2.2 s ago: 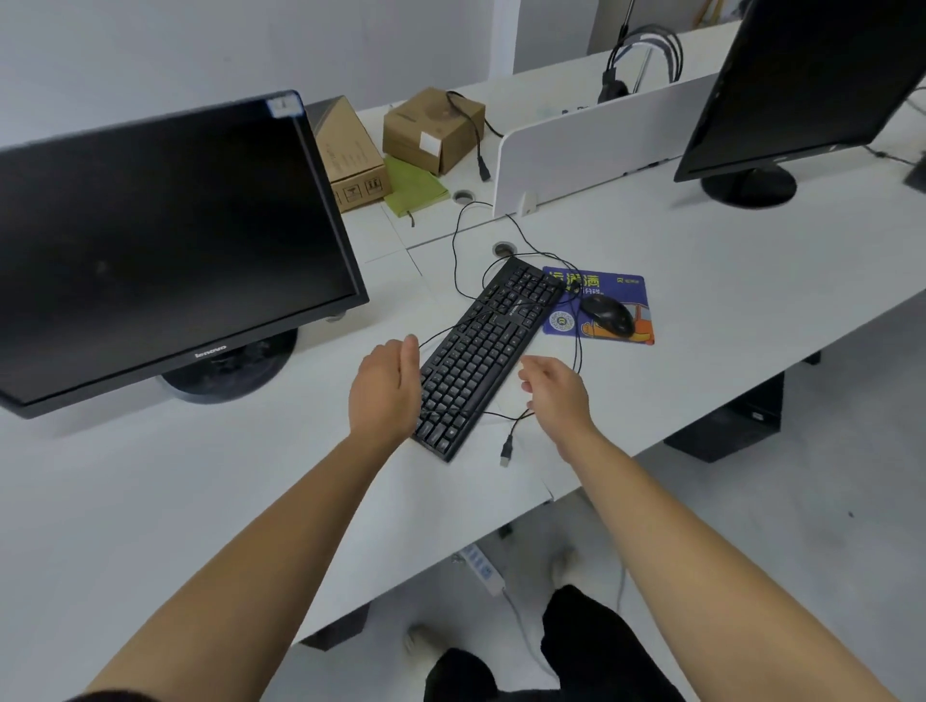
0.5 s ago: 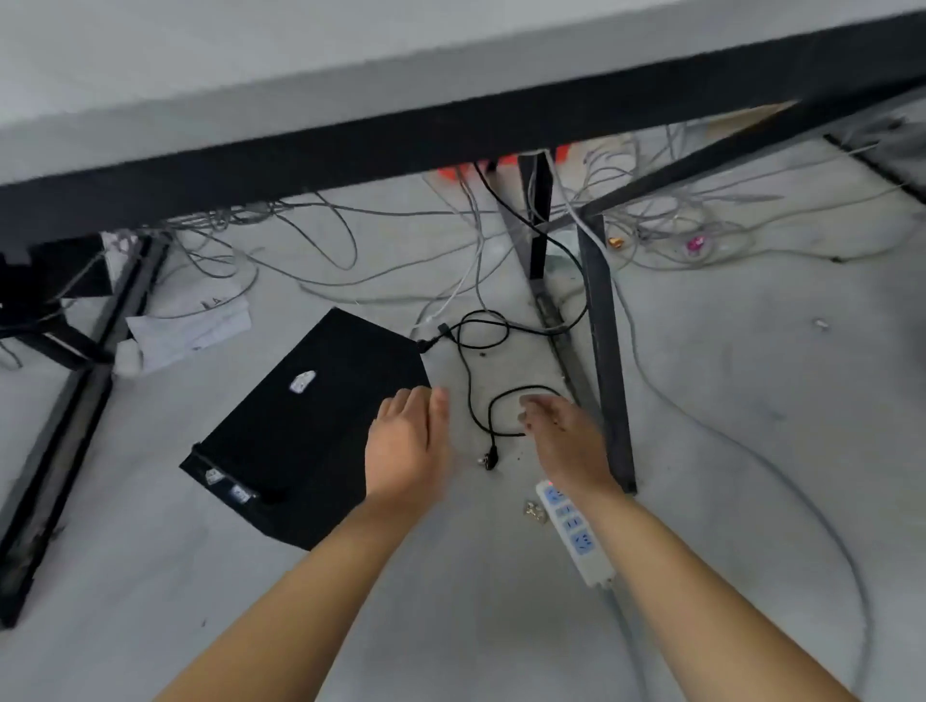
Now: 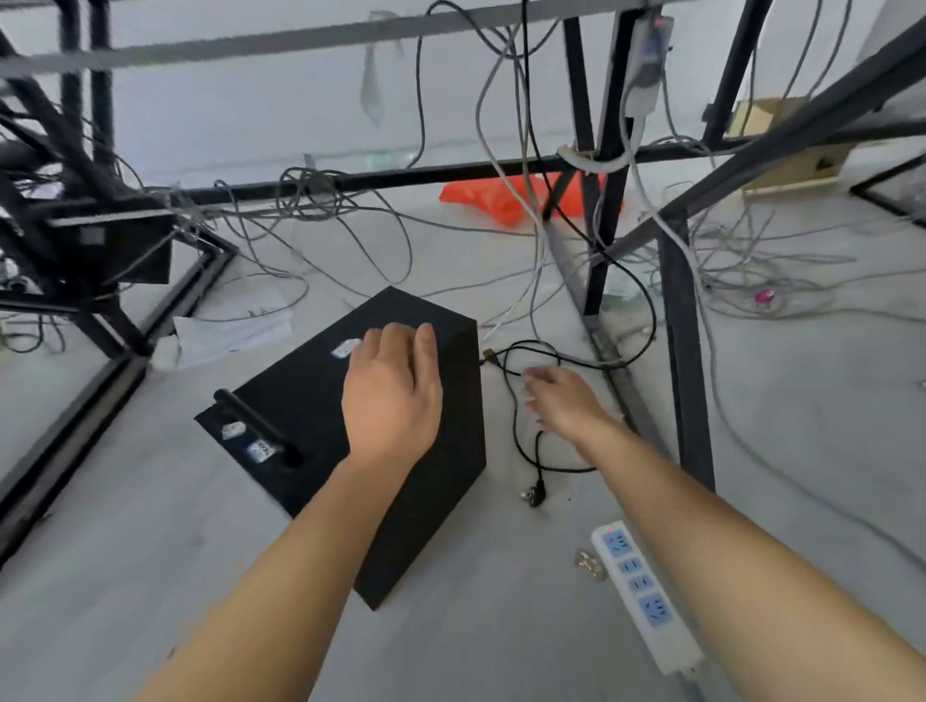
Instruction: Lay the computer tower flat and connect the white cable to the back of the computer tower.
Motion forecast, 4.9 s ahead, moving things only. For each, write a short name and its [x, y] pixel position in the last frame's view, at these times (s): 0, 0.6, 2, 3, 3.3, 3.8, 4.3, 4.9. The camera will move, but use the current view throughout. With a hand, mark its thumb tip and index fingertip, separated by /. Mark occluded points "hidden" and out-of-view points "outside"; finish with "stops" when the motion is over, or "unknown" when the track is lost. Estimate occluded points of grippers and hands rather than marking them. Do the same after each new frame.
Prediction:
black computer tower: [347, 434] [366, 430] [414, 418] [388, 426] [412, 418] [498, 408] [417, 403] [352, 430]
black power cord: [517, 434] [517, 434] [552, 403] [648, 520] stops
left hand: [421, 330]/[422, 349] [245, 394]/[199, 377] [279, 379]/[251, 348] [321, 390]/[311, 396] [352, 398]/[334, 396] [435, 383]/[417, 380] [322, 442]/[329, 437] [239, 478]/[238, 507]
right hand: [526, 376]/[519, 375] [472, 352]/[453, 337] [561, 417]/[565, 406] [470, 295]/[494, 307] [481, 327]/[513, 324] [545, 315]/[582, 313] [459, 303]/[481, 277] [406, 343]/[433, 302]

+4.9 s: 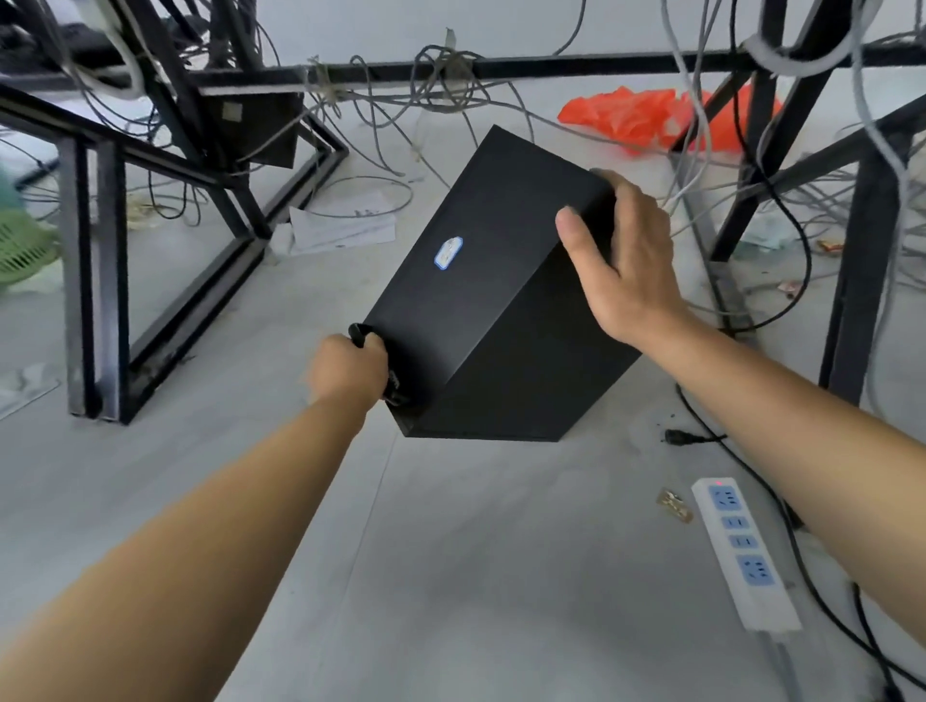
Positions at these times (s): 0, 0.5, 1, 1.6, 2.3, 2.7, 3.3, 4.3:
black computer tower: [499, 297] [472, 358] [470, 377] [453, 367] [382, 394] [373, 406] [400, 326] [400, 326]
left hand: [365, 339]/[362, 365] [320, 433]/[323, 445] [348, 470]/[360, 495] [289, 226]/[288, 236] [400, 275]/[357, 286] [449, 255]/[418, 255] [680, 291]/[670, 278] [572, 307]/[570, 288]
right hand: [571, 213]/[597, 181] [537, 292]/[553, 277] [469, 343]/[507, 312] [461, 332]/[503, 305] [532, 297]/[534, 305] [627, 387]/[626, 386] [738, 390]/[718, 383] [626, 378]/[614, 356]

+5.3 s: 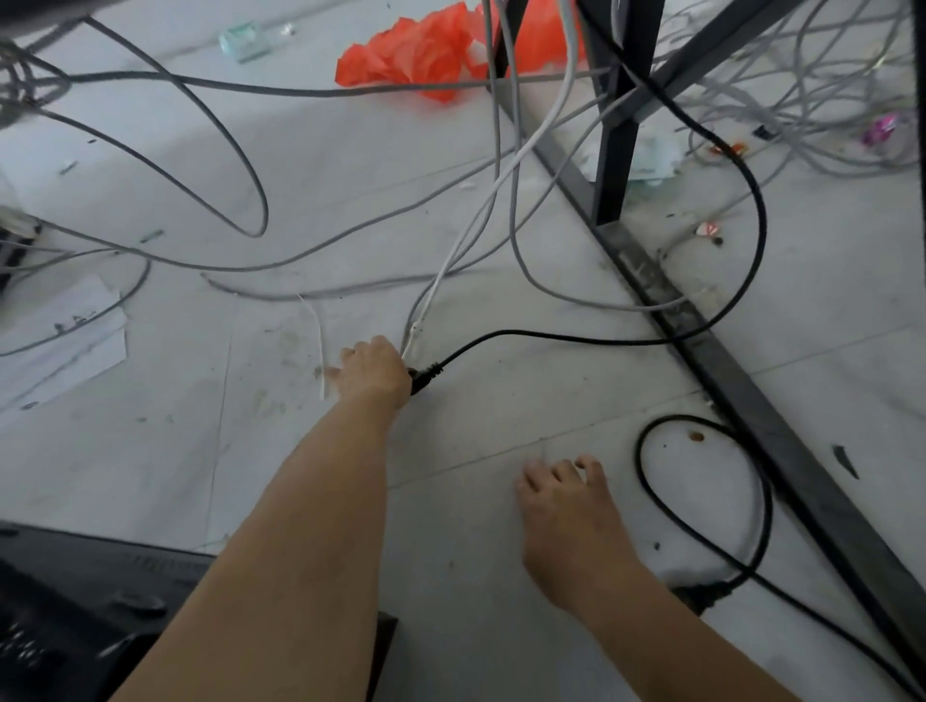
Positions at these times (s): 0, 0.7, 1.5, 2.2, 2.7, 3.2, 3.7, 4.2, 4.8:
black computer tower: [101, 615] [101, 615] [101, 615] [101, 615] [101, 615] outside outside outside hidden
white monitor cable with DVI plug: [477, 214] [516, 244] [572, 365] [401, 349] hidden hidden hidden hidden hidden
black power cord: [760, 246] [742, 263] outside hidden hidden hidden hidden hidden hidden
left hand: [388, 370]/[377, 357] [458, 391]/[440, 404] [508, 617]/[485, 611] outside unknown
right hand: [537, 507]/[518, 463] [554, 508]/[521, 459] [515, 531]/[514, 553] outside unknown

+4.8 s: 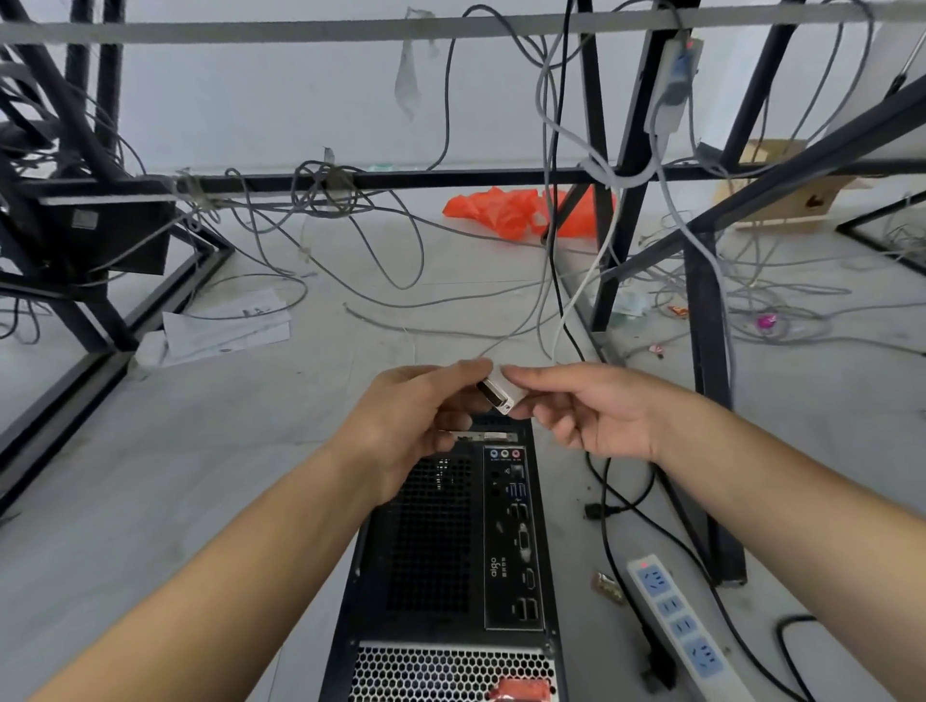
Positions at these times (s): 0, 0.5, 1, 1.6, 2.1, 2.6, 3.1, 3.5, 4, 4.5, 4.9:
white monitor cable with DVI plug: [579, 297] [589, 292] [595, 295] [607, 290] [574, 293] [570, 295] [574, 296] [538, 289] [518, 280] [481, 295] [466, 300]
left hand: [490, 366]/[490, 389] [482, 373]/[475, 380] [474, 381]/[471, 384] [474, 377]/[471, 380] [478, 380]/[477, 389] [491, 360]/[497, 380] [499, 371]/[493, 378] [506, 418]/[502, 399] [502, 394]/[511, 404] [505, 410]/[495, 400] [509, 409]/[491, 392]
right hand: [507, 379]/[508, 395] [509, 374]/[507, 385] [482, 350]/[483, 367] [482, 347]/[478, 359] [529, 339]/[511, 356] [525, 360]/[515, 361] [530, 352]/[520, 354] [511, 358]/[514, 370] [530, 354]/[508, 344] [520, 383]/[514, 383] [509, 391]/[504, 382]

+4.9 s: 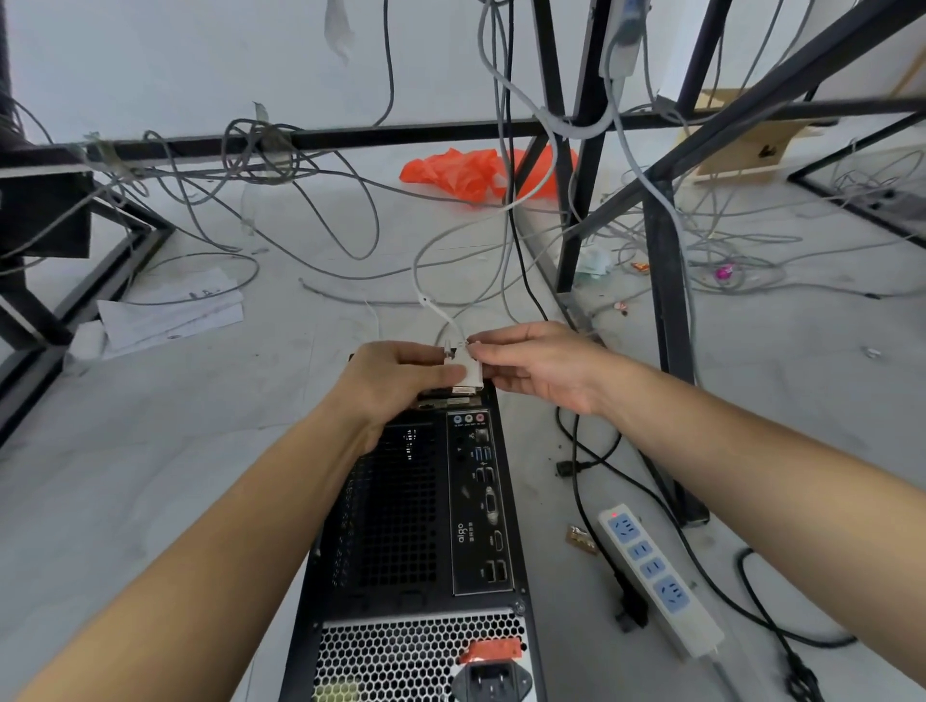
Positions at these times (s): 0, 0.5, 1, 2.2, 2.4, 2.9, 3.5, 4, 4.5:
white monitor cable with DVI plug: [417, 261] [425, 270] [397, 252] [394, 264] [396, 262] [398, 264] [402, 265] stops
left hand: [470, 372]/[451, 356] [452, 367]/[444, 365] [454, 380]/[443, 366] [448, 395]/[446, 375] [446, 398]/[445, 376] [449, 396]/[449, 381] [449, 394]/[448, 375] stops
right hand: [469, 354]/[464, 345] [468, 361]/[466, 344] [473, 370]/[466, 349] [468, 385]/[468, 367] [470, 387]/[469, 369] [474, 387]/[472, 367] [472, 388]/[472, 369] [462, 385]/[461, 361] [470, 382]/[468, 364]

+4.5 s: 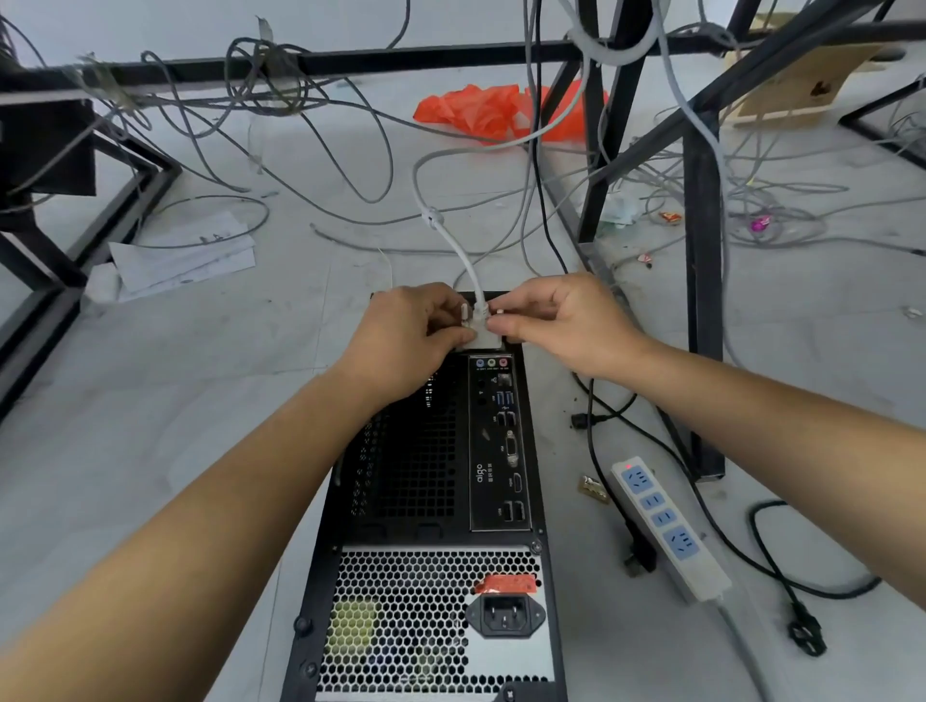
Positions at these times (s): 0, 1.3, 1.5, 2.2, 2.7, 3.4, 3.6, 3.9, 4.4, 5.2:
left hand: [471, 332]/[468, 318] [459, 318]/[464, 311] [461, 320]/[463, 311] [384, 255]/[416, 278] [383, 266]/[412, 284] [456, 311]/[463, 304] [456, 309]/[466, 302] [455, 317]/[462, 306] stops
right hand: [491, 325]/[489, 307] [485, 335]/[497, 313] [486, 335]/[496, 311] [460, 318]/[461, 310] [455, 319]/[458, 314] [491, 310]/[495, 305] [482, 317]/[479, 303] [482, 328]/[478, 306] [486, 319]/[480, 306] [486, 318]/[480, 309]

